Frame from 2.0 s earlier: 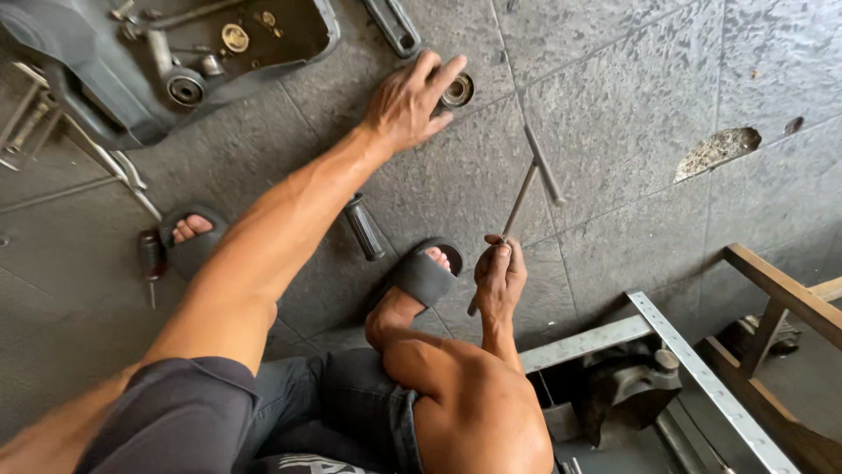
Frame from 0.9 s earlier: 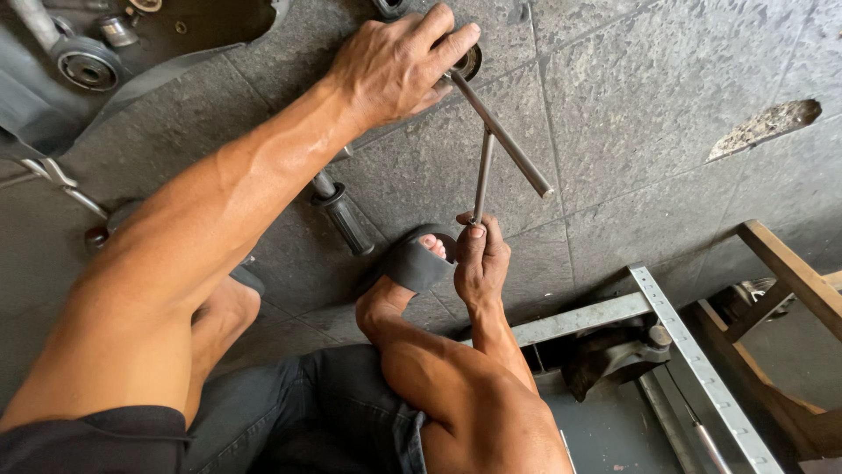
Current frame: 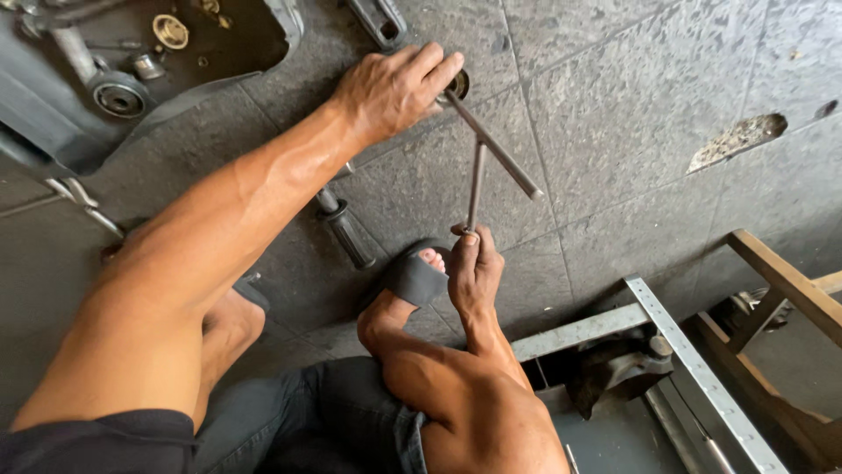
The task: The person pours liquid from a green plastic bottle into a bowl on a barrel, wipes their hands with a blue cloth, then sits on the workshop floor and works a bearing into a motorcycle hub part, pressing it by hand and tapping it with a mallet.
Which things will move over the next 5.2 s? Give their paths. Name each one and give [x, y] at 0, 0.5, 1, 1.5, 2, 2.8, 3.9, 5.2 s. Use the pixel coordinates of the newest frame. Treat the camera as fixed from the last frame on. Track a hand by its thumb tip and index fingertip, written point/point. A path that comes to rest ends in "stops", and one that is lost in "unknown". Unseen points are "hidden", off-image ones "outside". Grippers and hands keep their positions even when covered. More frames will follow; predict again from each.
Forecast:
steel T-handle socket wrench: [478, 178] [481, 180] [486, 186] [477, 172] [483, 177] [490, 185] [558, 176] [564, 168]
round metal bearing: [453, 84] [451, 83] [453, 85] [456, 80] [454, 77] [456, 79] [460, 75] [473, 226]
left hand: [434, 107]/[457, 57] [442, 112]/[447, 47] [431, 103]/[460, 56] [438, 97]/[468, 49] [448, 106]/[453, 49] [441, 95]/[464, 48] [444, 95]/[457, 52] [457, 239]/[474, 198]
right hand: [469, 234]/[453, 232] [475, 233]/[461, 230] [477, 234]/[463, 232] [476, 228]/[462, 228] [475, 224]/[462, 223] [480, 224]/[467, 221] [535, 198]/[531, 196] [462, 262]/[498, 200]

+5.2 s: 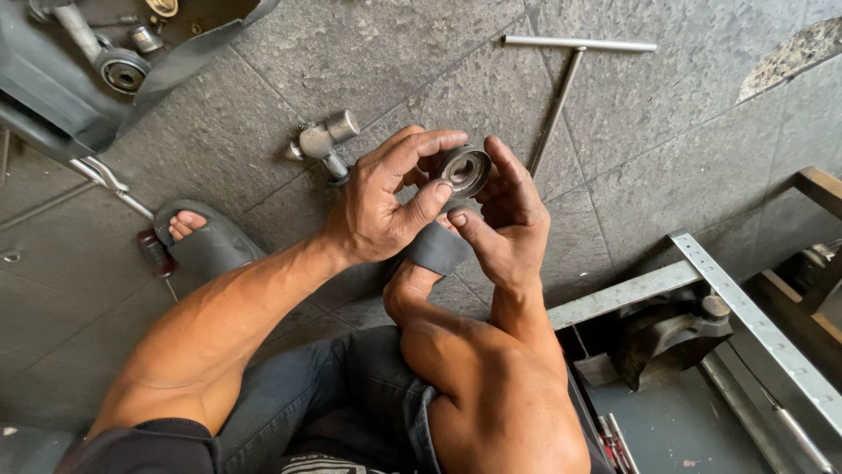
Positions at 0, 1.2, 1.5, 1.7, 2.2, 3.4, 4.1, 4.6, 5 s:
round metal bearing: [463, 171] [448, 209] [449, 215] [448, 217] [449, 218] [440, 220] [442, 216] [444, 216] [448, 202]
left hand: [443, 183]/[457, 137] [429, 165]/[463, 188] [433, 173]/[469, 194] [437, 173]/[469, 199] [431, 174]/[464, 200] [425, 172]/[463, 202] [428, 162]/[471, 202] [427, 167]/[466, 201] [432, 179]/[463, 178]
right hand: [456, 213]/[493, 144] [438, 243]/[470, 174] [437, 246]/[473, 179] [427, 248]/[469, 182] [425, 247]/[467, 184] [418, 254]/[454, 182] [419, 250]/[456, 179] [424, 247]/[459, 181] [427, 236]/[476, 175]

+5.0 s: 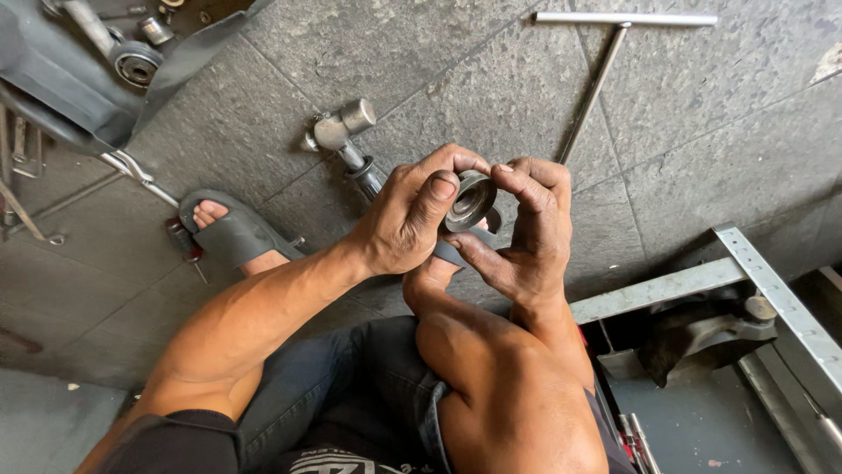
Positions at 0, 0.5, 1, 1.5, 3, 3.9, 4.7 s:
round metal bearing: [468, 201] [466, 199] [460, 198] [458, 193] [454, 98] [425, 67] [447, 63]
left hand: [449, 181]/[486, 174] [438, 188]/[483, 166] [427, 174]/[477, 168] [425, 166]/[477, 169] [437, 108]/[437, 79] [411, 71]/[408, 55] [405, 97]/[385, 32]
right hand: [446, 235]/[499, 172] [443, 239]/[496, 169] [439, 236]/[489, 167] [439, 230]/[484, 158] [484, 108]/[484, 84] [459, 98]/[479, 73] [479, 153]/[502, 127]

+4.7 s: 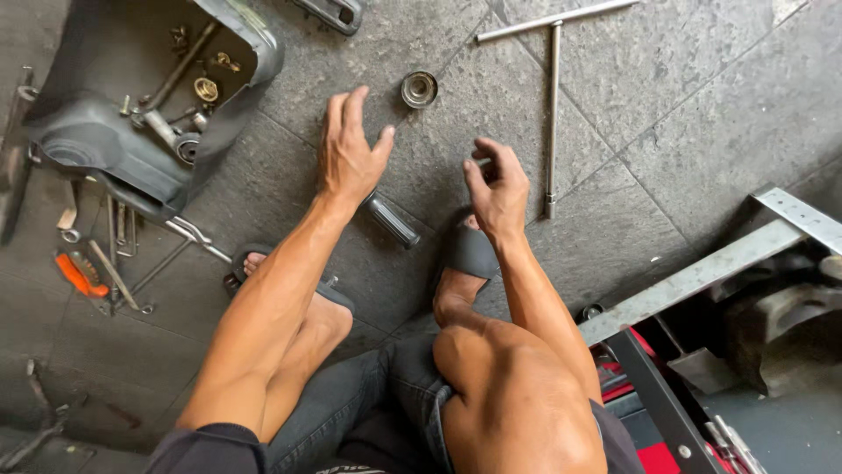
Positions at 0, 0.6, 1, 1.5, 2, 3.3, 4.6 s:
round metal bearing: [418, 90] [418, 90] [419, 91] [418, 90] [429, 64] stops
dark red-handled screwdriver: [232, 283] [232, 283] [232, 283] [232, 283] [232, 283] [192, 297] hidden
left hand: [391, 126]/[362, 78] [394, 98]/[389, 81] [398, 92]/[400, 86] [396, 85]/[397, 77] [355, 263]/[340, 270] [222, 288]/[193, 277] [122, 211]/[104, 208]
right hand: [463, 156]/[476, 128] [427, 107]/[436, 53] [418, 106]/[430, 56] [421, 113]/[438, 61] [432, 165]/[447, 187] outside [367, 101]/[381, 87]

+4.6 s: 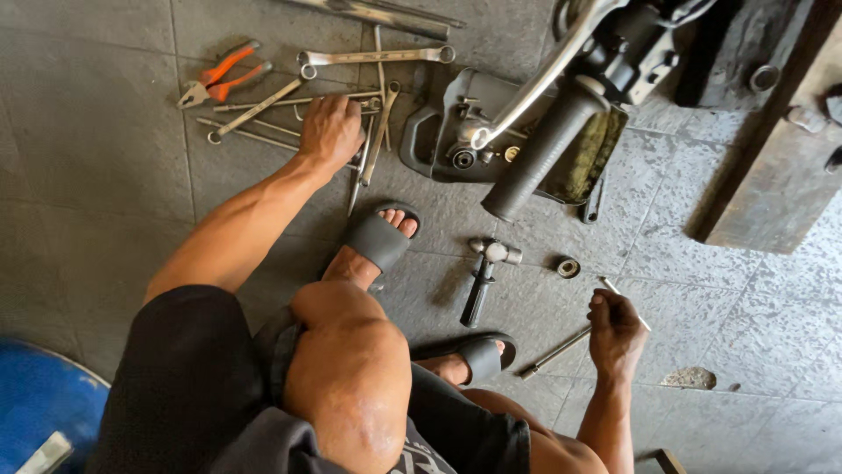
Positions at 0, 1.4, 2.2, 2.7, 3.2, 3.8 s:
right hand: [597, 287]/[596, 283] [717, 273]/[709, 275] [713, 272]/[724, 265] [736, 276]/[737, 269] [786, 301]/[769, 300] [481, 469]/[478, 457]

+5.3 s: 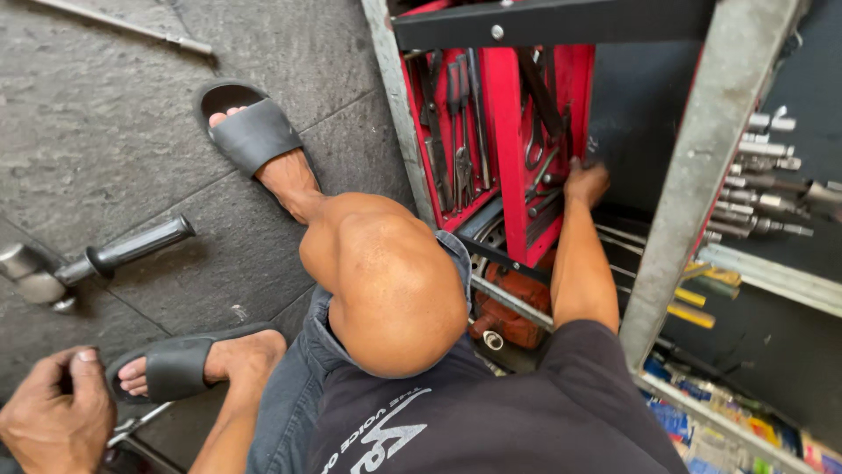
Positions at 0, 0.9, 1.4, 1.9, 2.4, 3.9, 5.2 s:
amber-handled screwdriver: hidden [176, 60] [17, 64] [27, 29] [23, 38] outside outside
left hand: [83, 355]/[85, 352] [31, 267]/[13, 271] outside [12, 91]/outside [4, 103]/outside [1, 63]/outside outside
right hand: [569, 146]/[584, 154] [182, 55]/[149, 27] [6, 57]/outside [34, 9]/[21, 3] [31, 41]/[6, 14] outside [101, 190]/[59, 136]

